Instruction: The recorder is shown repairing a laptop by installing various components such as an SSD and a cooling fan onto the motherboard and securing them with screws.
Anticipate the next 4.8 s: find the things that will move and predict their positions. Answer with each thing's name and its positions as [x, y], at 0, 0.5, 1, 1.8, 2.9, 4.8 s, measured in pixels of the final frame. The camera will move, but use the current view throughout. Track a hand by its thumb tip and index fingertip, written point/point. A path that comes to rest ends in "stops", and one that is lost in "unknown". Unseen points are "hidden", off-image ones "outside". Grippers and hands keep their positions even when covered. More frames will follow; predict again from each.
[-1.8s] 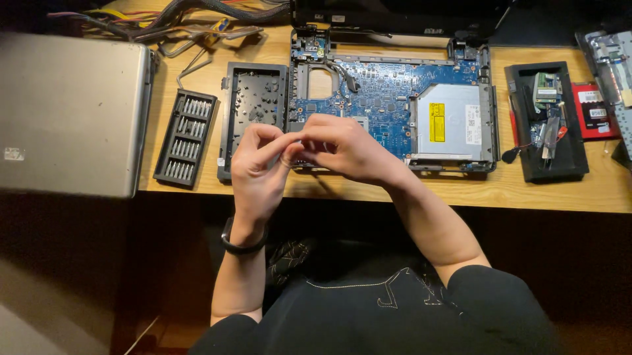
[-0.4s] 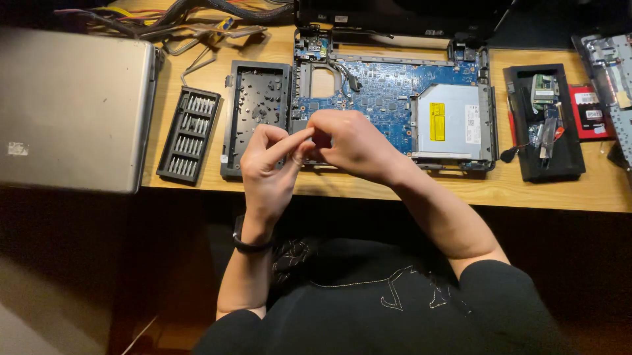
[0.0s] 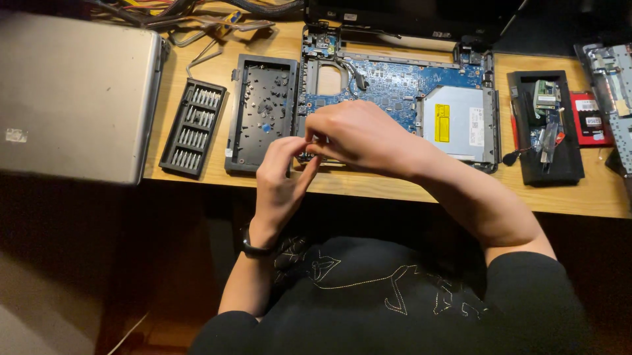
silver precision screwdriver: hidden [308, 151] hidden hidden [408, 122] [400, 133]
left hand: [311, 153]/[302, 137] [315, 174]/[311, 166] [335, 192]/[332, 162] [336, 197]/[335, 166] [340, 183]/[346, 154] [241, 124]/[241, 122]
right hand: [312, 152]/[319, 141] [324, 148]/[322, 139] [310, 159]/[313, 141] [322, 157]/[331, 144] [411, 129]/[415, 121] [419, 134]/[416, 143]

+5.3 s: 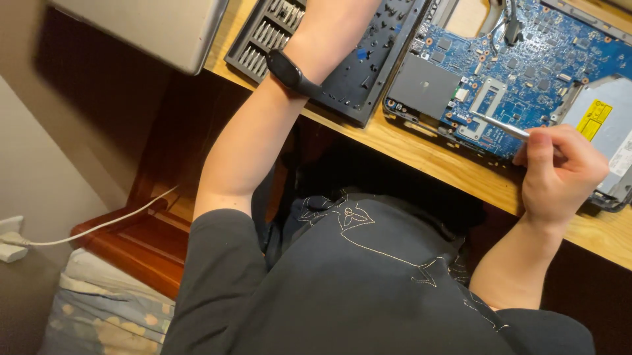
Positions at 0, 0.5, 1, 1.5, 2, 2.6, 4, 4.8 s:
silver precision screwdriver: [512, 129] [509, 130] [516, 129] [529, 131] [508, 150] [499, 149] stops
right hand: [535, 126]/[526, 142] [529, 125]/[523, 143] [533, 134]/[527, 140] [541, 135]/[536, 135] [520, 164]/[533, 149] [509, 163]/[520, 147] stops

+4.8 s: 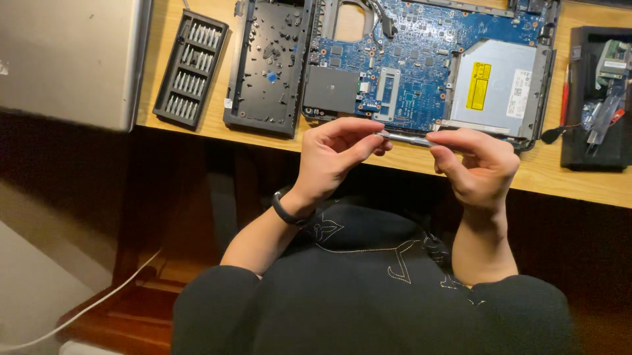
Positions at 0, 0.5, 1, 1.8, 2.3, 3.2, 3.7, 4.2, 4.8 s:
silver precision screwdriver: [419, 141] [443, 119] [413, 104] [404, 102] [393, 102] hidden hidden [397, 103] [400, 106]
tiny screw: [380, 134] [400, 112] [383, 111] [376, 111] hidden hidden hidden hidden hidden
left hand: [374, 139]/[379, 125] [351, 119]/[357, 104] [370, 132]/[371, 108] [369, 129]/[371, 109] [369, 128]/[373, 107] [378, 134]/[384, 112] stops
right hand: [434, 145]/[436, 132] [458, 122]/[462, 114] [423, 110]/[425, 98] [403, 109]/[411, 99] [399, 109]/[409, 90] [397, 102]/[419, 84] [396, 105]/[419, 93] [403, 110]/[416, 95] [403, 118]/[409, 96]

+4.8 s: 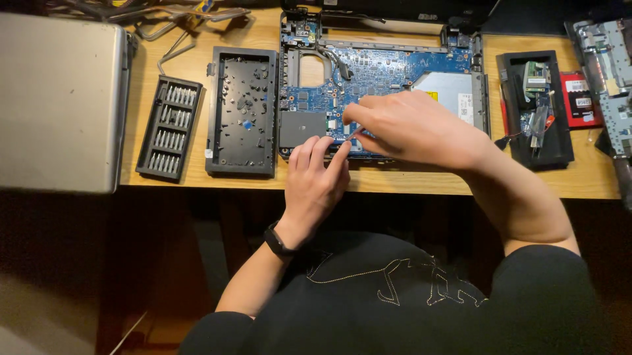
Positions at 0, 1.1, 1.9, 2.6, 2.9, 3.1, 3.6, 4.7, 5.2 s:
silver precision screwdriver: [355, 132] [391, 127] [395, 124] [392, 121] [392, 123] [392, 125] [391, 125] [382, 147] [381, 150]
left hand: [342, 163]/[345, 141] [350, 165]/[348, 140] [239, 138]/[233, 129] unknown
right hand: [359, 141]/[361, 122] [402, 131]/[397, 123] [406, 123]/[404, 132] [397, 126]/[399, 122] [394, 125]/[397, 123] [393, 127]/[397, 124] [393, 128]/[395, 121] [388, 153]/[388, 145] [391, 156]/[392, 148]

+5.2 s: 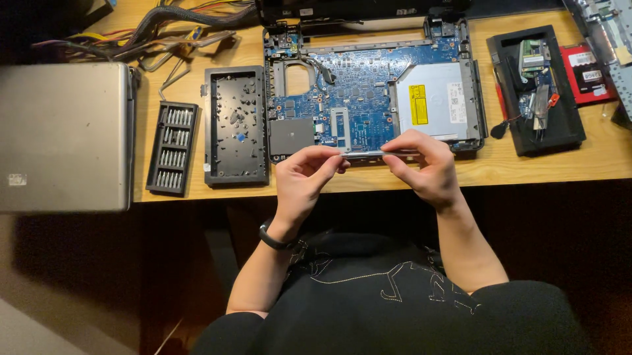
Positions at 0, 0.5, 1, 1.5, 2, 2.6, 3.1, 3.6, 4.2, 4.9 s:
silver precision screwdriver: [376, 154] [375, 157] [378, 160] [379, 160] [378, 161] [383, 154] [365, 135] [337, 137] [330, 141] [314, 150]
tiny screw: hidden hidden [345, 165] [346, 164] [344, 165] [344, 158] [331, 147] [313, 151] [308, 156] hidden
left hand: [336, 159]/[339, 152] [335, 163]/[337, 156] [340, 169]/[341, 162] [341, 169]/[342, 161] [343, 171]/[341, 159] [312, 163]/[309, 147] [305, 162]/[300, 157] stops
right hand: [387, 159]/[387, 150] [386, 162]/[386, 151] [391, 164]/[389, 155] [391, 165]/[390, 154] [391, 166]/[389, 155] [398, 156]/[398, 146] [373, 135]/[370, 124] [343, 140]/[340, 131] [334, 144]/[334, 135] [332, 145]/[332, 135]

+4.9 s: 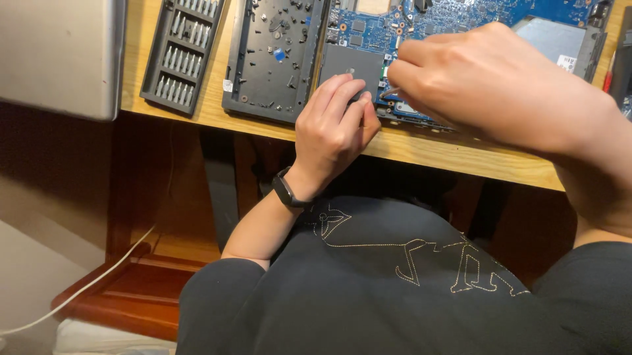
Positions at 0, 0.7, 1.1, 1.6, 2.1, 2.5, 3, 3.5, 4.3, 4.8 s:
silver precision screwdriver: [392, 92] [391, 91] [390, 91] [390, 89] [435, 111] [470, 127] [513, 147] hidden hidden hidden
left hand: [365, 100]/[363, 96] [367, 101]/[362, 97] [367, 101]/[362, 97] [366, 99]/[363, 95] [368, 99]/[364, 95] [374, 99]/[377, 89] [377, 113]/[391, 95] [399, 112]/[408, 97] [490, 166]/[512, 157] [492, 166]/[512, 161]
right hand: [420, 91]/[428, 78] [400, 92]/[436, 82] [403, 99]/[416, 76] [400, 97]/[430, 78] [418, 94]/[418, 89] [413, 89]/[416, 87] [509, 159]/[519, 139] outside outside outside

